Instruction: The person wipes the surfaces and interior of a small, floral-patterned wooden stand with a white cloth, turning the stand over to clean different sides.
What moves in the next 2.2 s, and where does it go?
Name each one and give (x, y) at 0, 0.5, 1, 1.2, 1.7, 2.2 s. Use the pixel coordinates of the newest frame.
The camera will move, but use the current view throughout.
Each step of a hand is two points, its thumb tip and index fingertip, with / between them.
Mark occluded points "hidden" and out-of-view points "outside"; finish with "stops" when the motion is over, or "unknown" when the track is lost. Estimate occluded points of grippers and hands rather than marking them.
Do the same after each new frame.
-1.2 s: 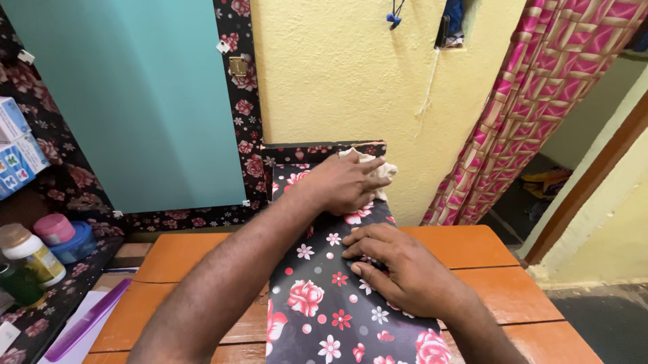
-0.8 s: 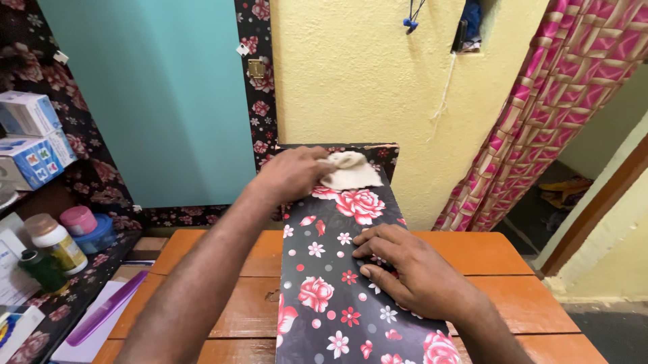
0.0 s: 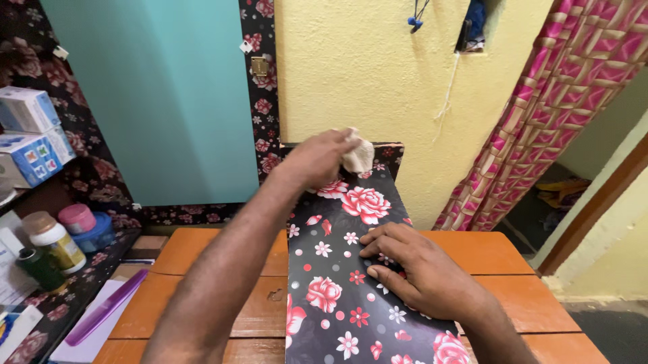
white cloth: (356, 155) (317, 155) (274, 135) (309, 144) (271, 145) (361, 181)
left hand: (331, 161)/(362, 136) (282, 163)/(305, 142) (263, 143)/(257, 127) (299, 151)/(302, 135) (250, 154)/(247, 138) (356, 177)/(363, 172)

